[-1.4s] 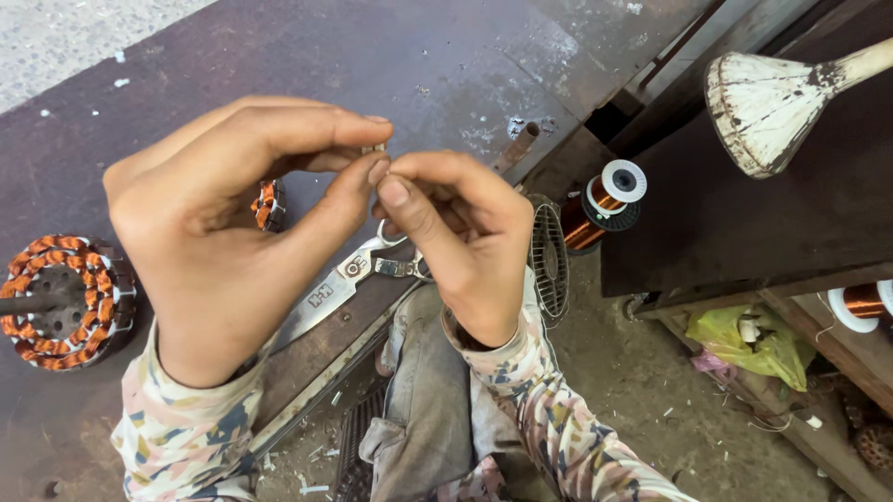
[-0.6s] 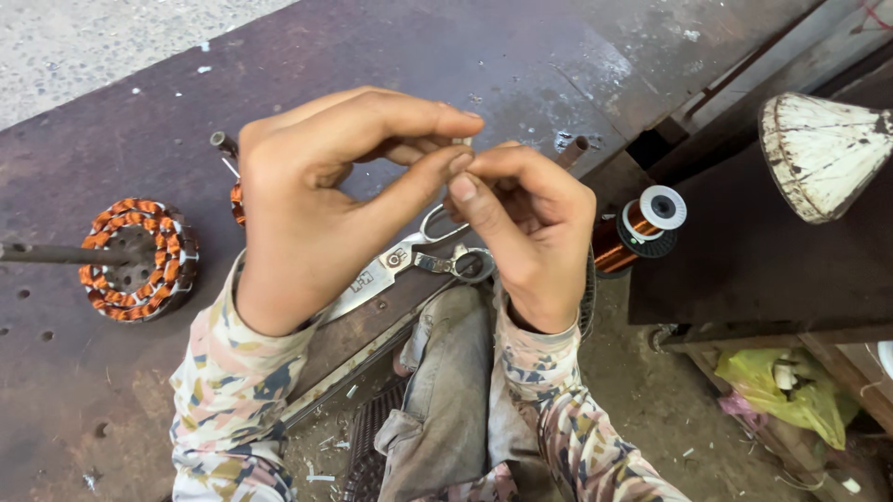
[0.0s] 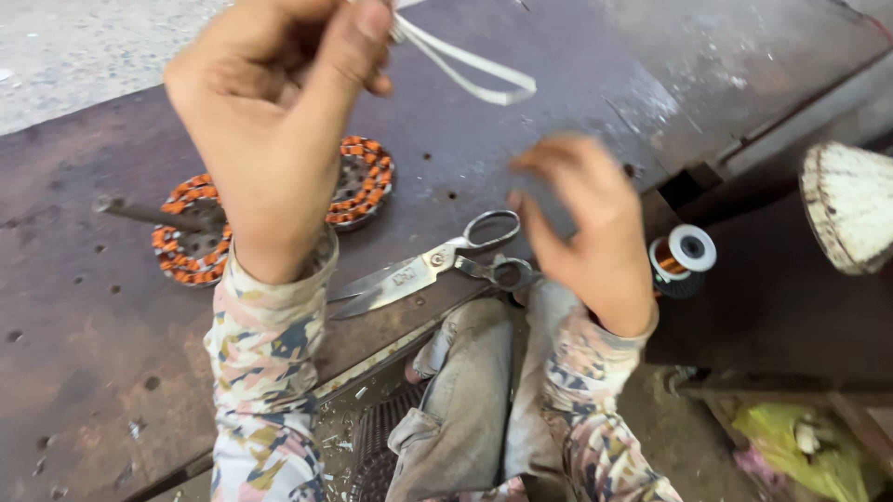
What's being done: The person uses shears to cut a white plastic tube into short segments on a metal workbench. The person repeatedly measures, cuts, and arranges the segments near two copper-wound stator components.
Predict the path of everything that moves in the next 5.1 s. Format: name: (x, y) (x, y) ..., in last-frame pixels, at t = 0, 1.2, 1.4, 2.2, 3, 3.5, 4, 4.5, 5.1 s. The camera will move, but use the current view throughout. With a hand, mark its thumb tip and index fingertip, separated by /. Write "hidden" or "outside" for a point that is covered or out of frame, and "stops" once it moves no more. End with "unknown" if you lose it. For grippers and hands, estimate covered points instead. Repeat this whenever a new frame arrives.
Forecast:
large metal shears: (435, 262) (452, 278) (470, 284) (412, 357) (403, 292) (408, 290) (427, 285) stops
long white plastic tube: (460, 67) (464, 124) (464, 134) (362, 290) (400, 282) (410, 284) (435, 281) stops
right hand: (521, 196)/(517, 155) (487, 330)/(494, 309) (498, 341)/(512, 330) (422, 435)/(419, 392) (423, 415)/(406, 361) (418, 400)/(408, 350) (419, 368)/(404, 356) (423, 364)/(405, 352) (424, 375)/(410, 359)

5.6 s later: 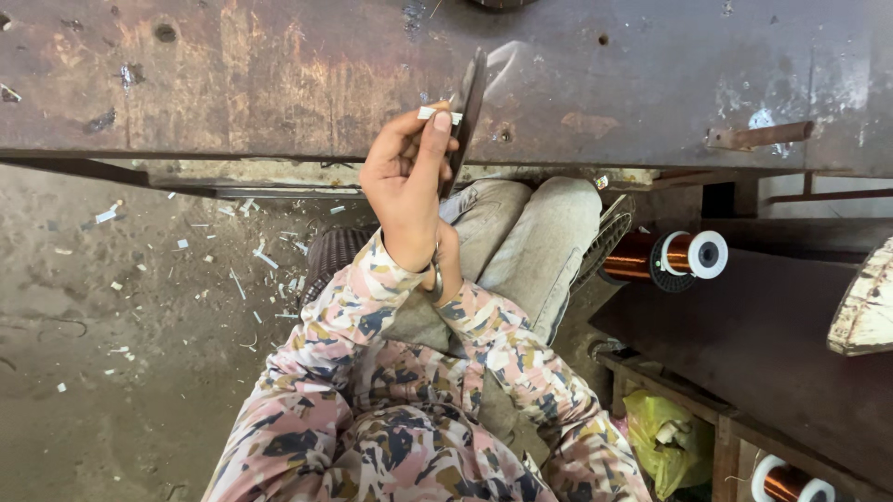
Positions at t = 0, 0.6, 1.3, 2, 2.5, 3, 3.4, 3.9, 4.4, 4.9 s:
large metal shears: (465, 125) (433, 173) (398, 399) (402, 392) stops
long white plastic tube: (500, 64) (622, 11) (622, 11) (622, 11) outside outside outside outside outside (476, 467)
short white tube segment: (435, 114) (398, 110) (298, 82) (355, 65) (332, 34) (308, 19) outside (287, 0) (289, 4) (281, 0)
short white tube segment: hidden hidden hidden (364, 70) (332, 72) stops
left hand: (440, 123)/(437, 107) (402, 118)/(404, 104) (285, 99)/(279, 81) (342, 75)/(326, 66) (317, 51)/(309, 39) (299, 40)/(297, 11) (291, 19)/outside (287, 21)/outside (295, 33)/outside (294, 34)/outside
right hand: (398, 239)/(400, 218) (394, 229)/(409, 226) (464, 397)/(464, 378) (502, 267)/(504, 256) (608, 46)/(621, 50) (605, 49)/(619, 58) (601, 4)/(637, 0) outside (754, 37)/outside (514, 484)/outside

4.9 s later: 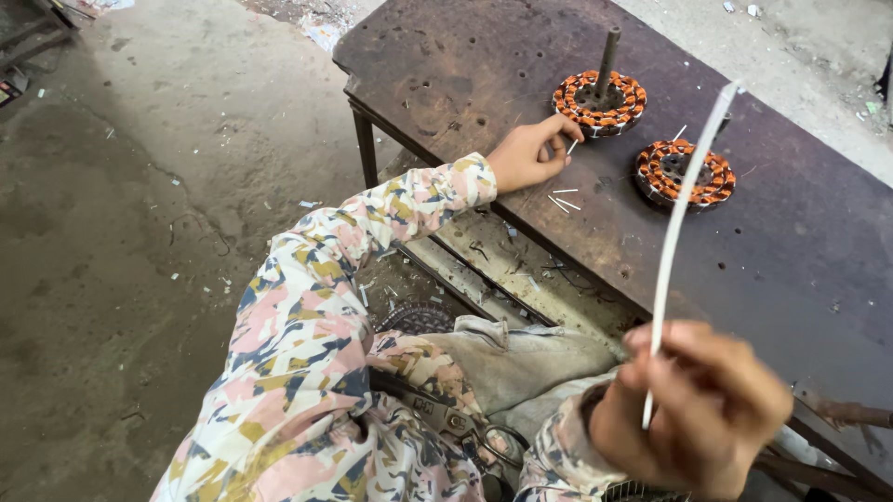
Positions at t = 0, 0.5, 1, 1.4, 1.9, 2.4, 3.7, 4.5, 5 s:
long white plastic tube: (674, 237) (647, 302) (671, 314) (706, 280) hidden hidden (696, 256) (629, 137) (548, 135)
short white tube segment: (572, 146) (571, 146) (571, 139) (572, 141) (572, 145) (572, 145) (573, 148) (569, 139) (563, 124)
left hand: (564, 162)/(576, 138) (563, 160)/(575, 135) (566, 155)/(578, 130) (566, 156)/(578, 131) (565, 159)/(576, 137) (565, 158)/(576, 135) (566, 161)/(576, 137) (563, 154)/(572, 128) (555, 135)/(567, 118)
right hand: (628, 347)/(651, 354) outside/(663, 485) (600, 467)/(621, 450) (610, 468)/(606, 463) (584, 478)/(581, 446) (577, 455)/(685, 397) (687, 434)/(646, 420) (556, 182)/(576, 173) (576, 160)/(577, 157)

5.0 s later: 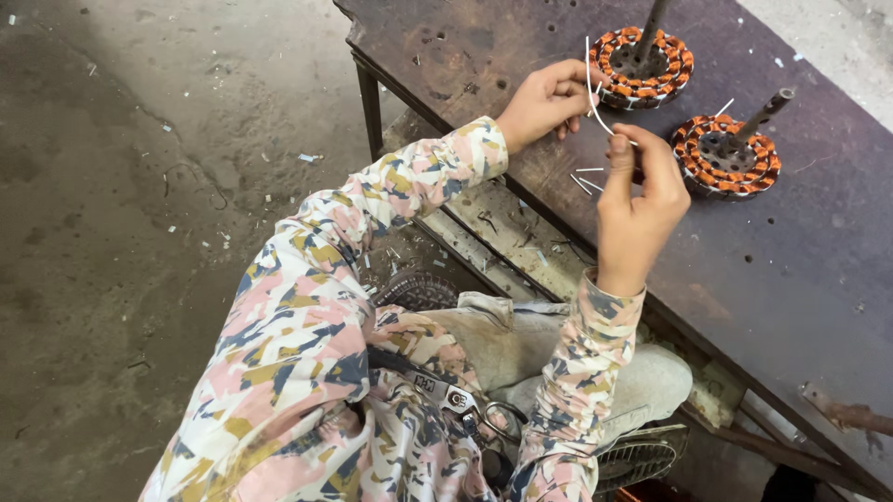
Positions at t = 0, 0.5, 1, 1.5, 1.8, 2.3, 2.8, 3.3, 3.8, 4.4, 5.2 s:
long white plastic tube: (593, 105) (610, 125) (632, 132) (641, 129) (625, 127) (638, 125) (627, 131) (611, 152) (610, 154) (576, 163) (572, 153)
short white tube segment: (599, 89) (591, 94) (593, 77) (596, 87) (596, 88) (599, 89) (595, 86) (597, 93) (598, 99) (609, 104) (611, 117)
left hand: (589, 101)/(603, 82) (588, 76)/(599, 72) (589, 84)/(599, 56) (590, 83)/(601, 59) (591, 84)/(601, 62) (592, 85)/(602, 62) (589, 80)/(598, 61) (593, 87)/(603, 71) (594, 93)/(608, 76) (597, 109)/(617, 86) (598, 118)/(620, 103)
right hand: (622, 136)/(622, 132) (681, 144)/(664, 152) (724, 152)/(702, 151) (741, 155)/(718, 151) (711, 146)/(690, 142) (724, 152)/(705, 147) (716, 154)/(695, 155) (693, 150)/(674, 159) (696, 144)/(679, 125) (629, 131)/(638, 133) (599, 136)/(606, 140)

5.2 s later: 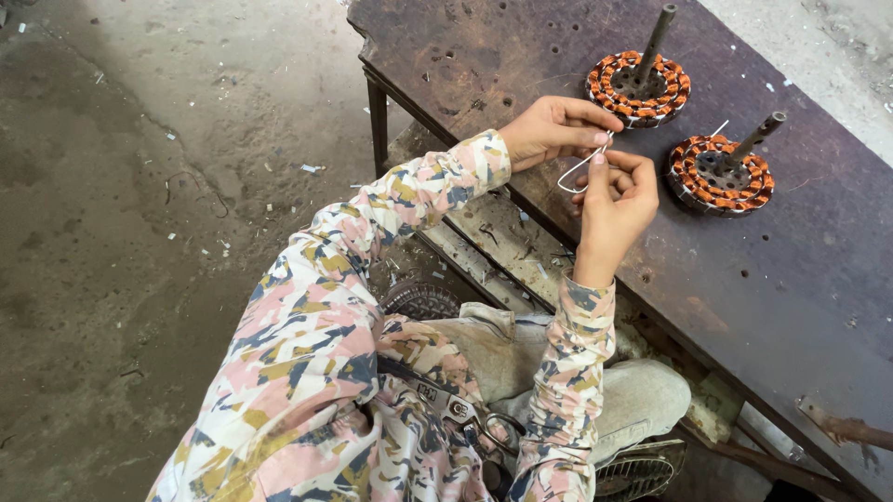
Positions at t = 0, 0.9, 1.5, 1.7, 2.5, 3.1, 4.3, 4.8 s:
long white plastic tube: (572, 170) (595, 162) (600, 147) (602, 149) (594, 136) stops
short white tube segment: (608, 137) (607, 129) (603, 125) (609, 129) (595, 108) (595, 104) (594, 102) (599, 111)
left hand: (597, 138)/(617, 125) (597, 131)/(613, 117) (597, 128)/(608, 114) (600, 132)/(612, 119) (588, 109)/(596, 94) (589, 105)/(596, 91) (589, 104)/(596, 90) (592, 113)/(602, 98)
right hand: (598, 154)/(604, 158) (586, 168)/(603, 143) (595, 160)/(601, 145) (602, 160)/(603, 148) (583, 160)/(597, 155) stops

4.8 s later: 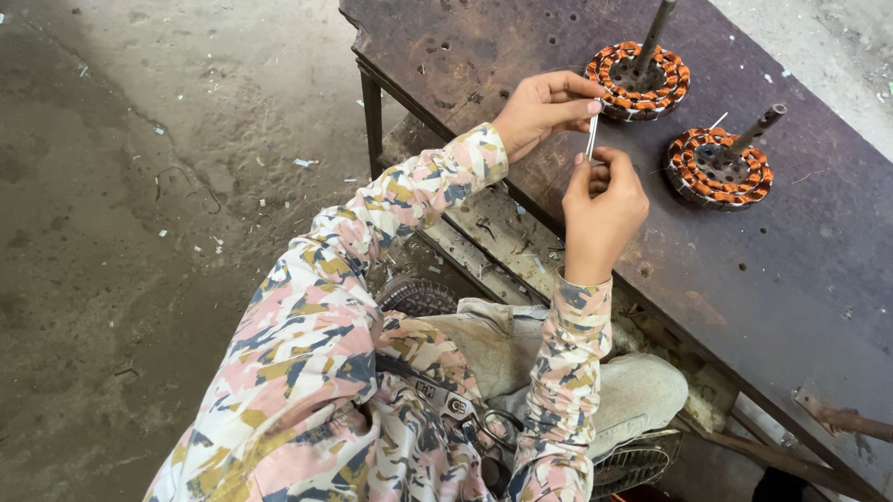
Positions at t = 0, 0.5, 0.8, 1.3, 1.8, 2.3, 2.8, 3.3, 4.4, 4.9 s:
long white plastic tube: (592, 137) (595, 139) (595, 142) (599, 142) (607, 144) (603, 146) (601, 146) (579, 194) (560, 215) (566, 222)
short white tube segment: (596, 105) (599, 113) (600, 123) (603, 126) (610, 129) (605, 130) (603, 130) (596, 157) (582, 181) hidden
left hand: (589, 107)/(598, 91) (592, 116)/(603, 101) (593, 126)/(604, 112) (596, 129)/(606, 116) (600, 142)/(602, 146) (597, 146)/(595, 153) (598, 146)/(595, 152) (583, 170)/(595, 175) (570, 192)/(571, 197) (579, 188)/(586, 190)
right hand: (582, 157)/(593, 154) (587, 158)/(592, 162) (591, 155)/(589, 157) (596, 154)/(592, 157) (606, 152)/(603, 158) (602, 154)/(602, 159) (602, 154)/(601, 160) (626, 146)/(606, 132) (637, 151)/(588, 139) (592, 167)/(595, 159)

